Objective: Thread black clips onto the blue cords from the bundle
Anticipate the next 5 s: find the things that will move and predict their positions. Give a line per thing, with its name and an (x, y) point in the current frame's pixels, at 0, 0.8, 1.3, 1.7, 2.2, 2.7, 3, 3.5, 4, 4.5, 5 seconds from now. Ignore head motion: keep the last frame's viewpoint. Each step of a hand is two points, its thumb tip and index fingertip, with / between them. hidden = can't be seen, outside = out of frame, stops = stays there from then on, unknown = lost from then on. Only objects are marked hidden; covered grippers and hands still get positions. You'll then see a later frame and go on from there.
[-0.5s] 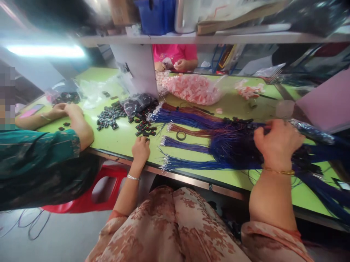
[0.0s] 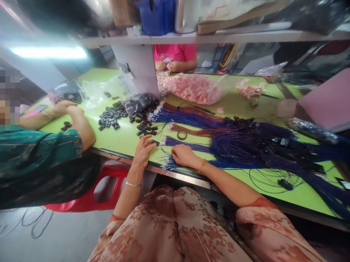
black clip: (156, 143) (156, 147) (159, 148) (162, 149) (164, 150) (161, 149) (162, 150) (164, 147) (165, 148) (167, 148) (169, 148)
blue cord: (219, 164) (214, 159) (215, 161) (215, 161) (217, 162) (215, 163) (215, 162) (217, 160) stops
left hand: (156, 145)/(152, 137) (155, 146)/(156, 141) (158, 147)/(159, 142) (162, 148)/(161, 144) (165, 150)/(164, 146) (162, 148)/(162, 145) (162, 148)/(162, 145) (163, 147)/(162, 143) (164, 146)/(164, 142) (168, 148)/(166, 143) (171, 148)/(169, 143)
right hand: (174, 154)/(174, 156) (162, 147)/(164, 149) (165, 151)/(165, 152) (166, 150)/(166, 152) (172, 146)/(172, 149) (181, 142)/(182, 142) (183, 141)/(183, 140) (168, 143)/(168, 144) (169, 146)/(172, 149) (170, 148)/(172, 151) (171, 149)/(173, 152)

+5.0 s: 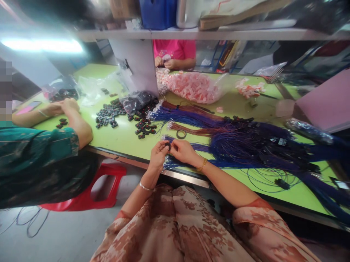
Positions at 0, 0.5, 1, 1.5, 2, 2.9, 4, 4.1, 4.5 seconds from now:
black clip: (168, 148) (166, 145) (165, 145) (171, 142) (174, 144) (177, 144) hidden hidden hidden
black clip: hidden hidden hidden hidden hidden hidden (147, 139) (152, 140) (157, 145)
brown cord: hidden (216, 133) (216, 132) (220, 143) (222, 145) (224, 147) hidden hidden hidden
left hand: (171, 147)/(168, 143) (167, 145)/(166, 142) (167, 145)/(165, 142) (171, 142)/(170, 139) (173, 143)/(173, 139) (180, 143)/(178, 140) (151, 142)/(149, 135) (155, 143)/(152, 137) (157, 145)/(156, 140)
right hand: (171, 149)/(173, 151) (188, 130)/(189, 130) (187, 127)/(187, 127) (177, 139)/(179, 141) (177, 141)/(181, 146) (179, 145)/(181, 146) (181, 155)/(181, 157) (177, 158)/(177, 160) (176, 153)/(177, 155)

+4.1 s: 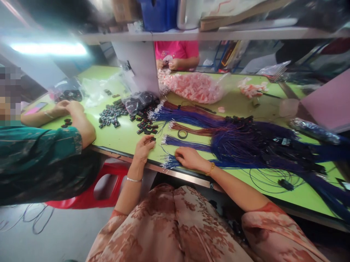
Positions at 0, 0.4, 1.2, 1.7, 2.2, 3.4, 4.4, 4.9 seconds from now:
black clip: (153, 140) (158, 144) (170, 150) (171, 151) (167, 153) (170, 151) (173, 151) (173, 150)
left hand: (155, 142)/(153, 136) (158, 144)/(157, 140) (170, 150)/(170, 146) (173, 152)/(170, 148) (170, 153)/(167, 149) (172, 151)/(169, 147) stops
right hand: (177, 157)/(177, 159) (177, 152)/(177, 154) (176, 155)/(177, 155) (175, 155)/(176, 157) (179, 145)/(179, 145) (173, 145)/(173, 146) (177, 151)/(181, 156) (176, 151)/(177, 155)

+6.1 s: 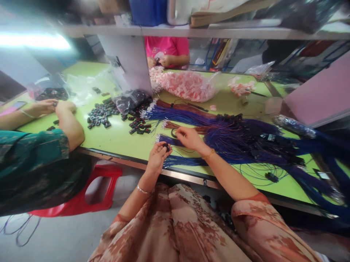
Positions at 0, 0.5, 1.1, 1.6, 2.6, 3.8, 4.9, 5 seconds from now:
brown cord: (211, 132) (211, 132) (214, 138) (217, 143) (218, 146) hidden hidden hidden
left hand: (167, 148)/(164, 144) (166, 147)/(163, 145) (168, 146)/(166, 143) (168, 146)/(167, 142) (173, 147)/(170, 144) (142, 139)/(142, 136) (144, 145)/(143, 136) (143, 144)/(141, 136)
right hand: (177, 135)/(176, 138) (187, 127)/(187, 127) (173, 139)/(172, 141) (175, 144)/(177, 147) (175, 147)/(175, 148) (220, 130)/(218, 127) (182, 153)/(183, 155) (183, 151)/(184, 152)

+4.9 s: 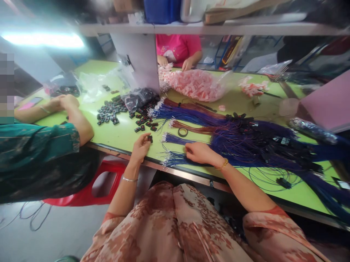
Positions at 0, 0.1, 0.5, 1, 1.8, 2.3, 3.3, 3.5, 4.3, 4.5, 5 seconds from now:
black clip: (150, 138) (148, 138) (163, 145) (167, 149) (169, 150) (170, 152) (169, 147) (171, 147) (172, 148) stops
purple cord: hidden hidden hidden hidden hidden hidden (219, 146) (220, 147) (222, 151) stops
left hand: (151, 142)/(150, 134) (150, 141)/(149, 133) (163, 145)/(163, 139) (167, 149)/(167, 143) (169, 150)/(169, 145) (172, 152)/(169, 148) (172, 148)/(168, 144) (171, 148)/(169, 144) (171, 148)/(170, 144) (173, 148)/(171, 144) (175, 147)/(172, 144)
right hand: (189, 152)/(190, 154) (190, 150)/(191, 151) (180, 149)/(178, 148) (173, 151)/(175, 154) (175, 153)/(178, 155) (174, 154)/(175, 158) (172, 135)/(172, 137) (171, 140)/(172, 141) (177, 149)/(177, 150) stops

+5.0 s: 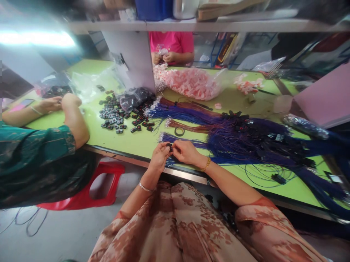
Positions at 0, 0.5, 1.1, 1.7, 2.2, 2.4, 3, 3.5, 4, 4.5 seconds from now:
black clip: (170, 148) (171, 147) (170, 147) (172, 144) (173, 145) (174, 145) (175, 143) (247, 124) hidden hidden
black clip: hidden hidden hidden hidden hidden hidden hidden (134, 130) (133, 135) (150, 142)
brown cord: hidden (215, 130) (216, 129) (220, 141) (220, 142) (221, 143) (222, 142) hidden hidden hidden
left hand: (171, 147)/(168, 144) (171, 145)/(169, 143) (171, 146)/(169, 143) (171, 143)/(170, 140) (171, 144)/(171, 141) (174, 144)/(172, 141) (176, 144)/(173, 140) (132, 134)/(135, 128) (134, 138)/(133, 131) (149, 145)/(147, 137)
right hand: (174, 150)/(173, 151) (187, 126)/(187, 127) (174, 124)/(174, 126) (179, 143)/(179, 144) (179, 144)/(179, 145) (178, 145)/(178, 146) (177, 147)/(177, 145) (247, 126)/(250, 125) (192, 142)/(190, 144) (177, 146)/(177, 147)

